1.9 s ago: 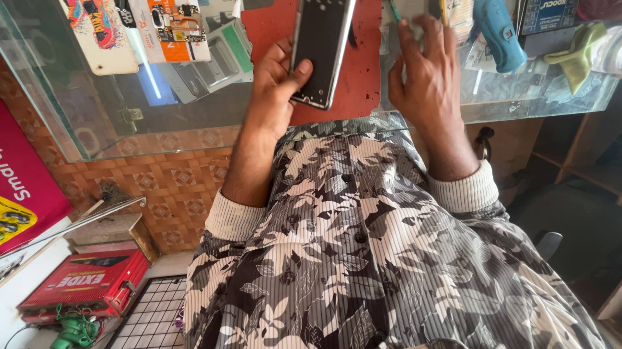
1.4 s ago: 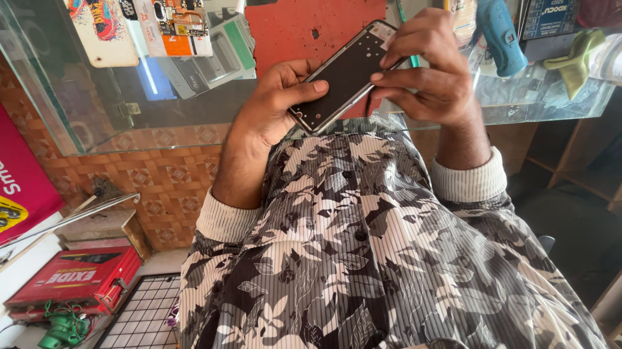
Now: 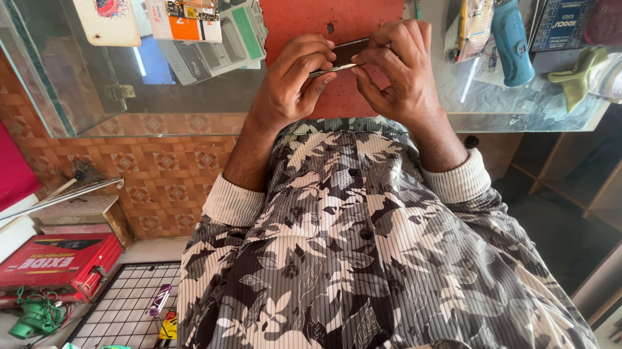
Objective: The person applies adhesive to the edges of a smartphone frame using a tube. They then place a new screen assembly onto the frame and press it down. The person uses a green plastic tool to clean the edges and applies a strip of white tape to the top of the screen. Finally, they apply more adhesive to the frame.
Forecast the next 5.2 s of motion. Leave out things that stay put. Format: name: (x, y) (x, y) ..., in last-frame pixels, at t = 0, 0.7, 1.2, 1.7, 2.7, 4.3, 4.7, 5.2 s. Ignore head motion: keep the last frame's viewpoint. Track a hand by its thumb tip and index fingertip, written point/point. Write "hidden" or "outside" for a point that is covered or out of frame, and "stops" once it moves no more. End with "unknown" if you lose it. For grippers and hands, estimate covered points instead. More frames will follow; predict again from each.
black smartphone frame: (343, 56) (358, 54) (353, 55) (349, 36) (339, 29) (359, 23) stops
orange and white Mercury LCD packet: (185, 21) (185, 21) (185, 21) (185, 21) (185, 21) (185, 21) (211, 12) (234, 4)
small phone circuit board: (192, 10) (192, 10) (192, 10) (192, 10) (192, 10) (216, 1) (236, 27) outside
left hand: (337, 75)/(327, 65) (338, 77)/(326, 69) (313, 77)/(304, 63) (274, 42)/outside (279, 41)/(265, 19) unknown
right hand: (359, 70)/(363, 59) (391, 61)/(402, 40) (398, 58)/(405, 51) (389, 58)/(401, 72) (387, 23)/outside (227, 12)/outside (252, 31)/(254, 6) (218, 7)/outside

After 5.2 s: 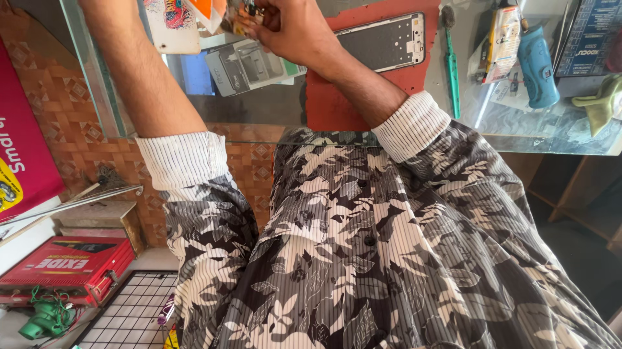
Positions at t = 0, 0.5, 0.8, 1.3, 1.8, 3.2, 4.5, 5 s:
replacement phone screen with flex cable: hidden hidden hidden (382, 57) (387, 54) (352, 42) (339, 95) (431, 99)
orange and white Mercury LCD packet: (275, 23) (284, 20) (318, 27) (223, 20) (222, 27) stops
blue protective film strip: hidden hidden hidden hidden hidden (359, 93) (379, 19) (371, 21)
right hand: (253, 28)/(257, 7) (333, 62)/(331, 42) (348, 58)/(356, 50) (431, 70)/(439, 73) (393, 99)/(401, 113) (382, 84)/(390, 80) (398, 85)/(380, 74) (456, 60)/(457, 60)

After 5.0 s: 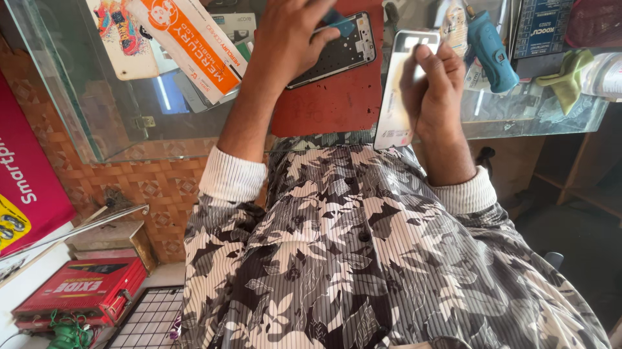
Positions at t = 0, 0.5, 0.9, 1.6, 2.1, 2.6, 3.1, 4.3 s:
replacement phone screen with flex cable: (404, 90) (380, 98) (362, 124) (367, 126) (366, 125) (363, 127) (366, 122) (372, 132)
left hand: (336, 28)/outside (336, 15)/(333, 3) (360, 68)/(373, 61) (369, 75)/(372, 75) (370, 74)/(375, 73) (344, 61)/(369, 67) (327, 58)/(377, 70) (376, 81)/(391, 78)
right hand: (423, 50)/(423, 50) (392, 59)/(384, 60) (366, 88)/(369, 92) (381, 71)/(418, 48) (378, 70)/(413, 35) (366, 92)/(385, 72) (405, 30)/(408, 17) (380, 103)/(380, 98)

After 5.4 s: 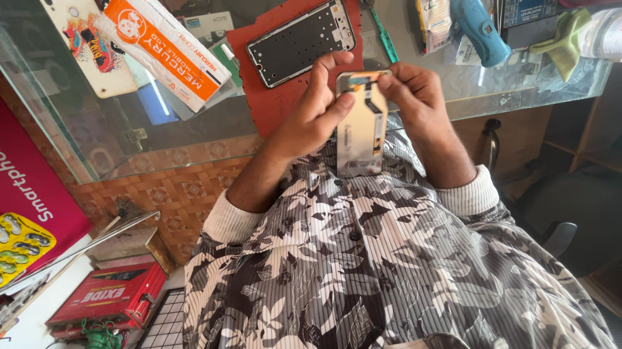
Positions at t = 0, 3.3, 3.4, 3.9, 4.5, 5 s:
replacement phone screen with flex cable: (362, 123) (311, 49) stops
left hand: (346, 94)/(345, 57) (442, 64)/(446, 5) (447, 68)/(453, 4) (441, 66)/(449, 15) (467, 57)/outside (470, 53)/outside
right hand: (386, 76)/(379, 88) (484, 25)/(498, 1) (468, 35)/(478, 13) (470, 119)/(467, 115) (473, 0)/outside (460, 53)/(467, 41)

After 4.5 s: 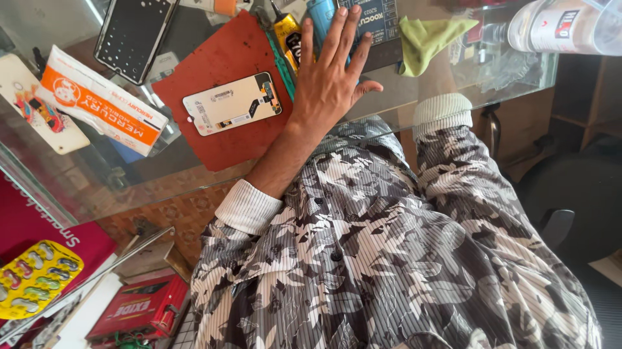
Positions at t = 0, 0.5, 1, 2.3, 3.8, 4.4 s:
roll of white tape: hidden hidden (333, 141) (264, 169) (265, 160) (266, 157)
left hand: (384, 86)/(368, 31) (378, 87)/(353, 25) (323, 163)/(327, 136) (274, 182)/(251, 165) (284, 185)/(263, 165) (286, 185)/(264, 163)
right hand: (400, 11)/outside (397, 67)/(403, 53) (344, 142)/(342, 149) (276, 171)/(275, 156) (282, 156)/(273, 143) (286, 151)/(283, 139)

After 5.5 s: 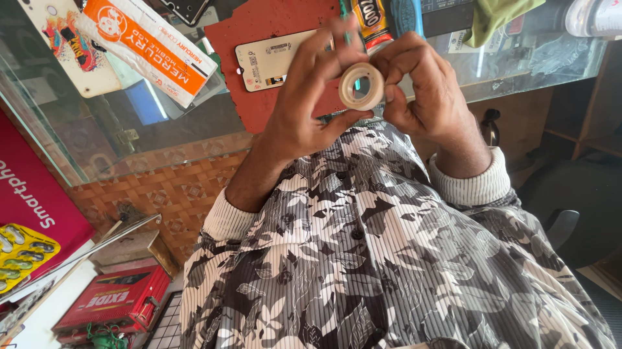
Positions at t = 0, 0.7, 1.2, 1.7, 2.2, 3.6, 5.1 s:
roll of white tape: (361, 86) (364, 80) (383, 83) (387, 95) (373, 109) (374, 77) (369, 81)
left hand: (365, 118)/(356, 65) (359, 88)/(362, 82) (385, 97)/(394, 74) (384, 106)/(401, 81) (364, 121)/(387, 97) (370, 80)/(398, 58) (369, 89)/(391, 65)
right hand: (381, 84)/(392, 73) (388, 81)/(385, 65) (407, 65)/(411, 67) (418, 85)/(427, 69) (405, 90)/(407, 89) (421, 53)/(442, 56) (378, 102)/(381, 82)

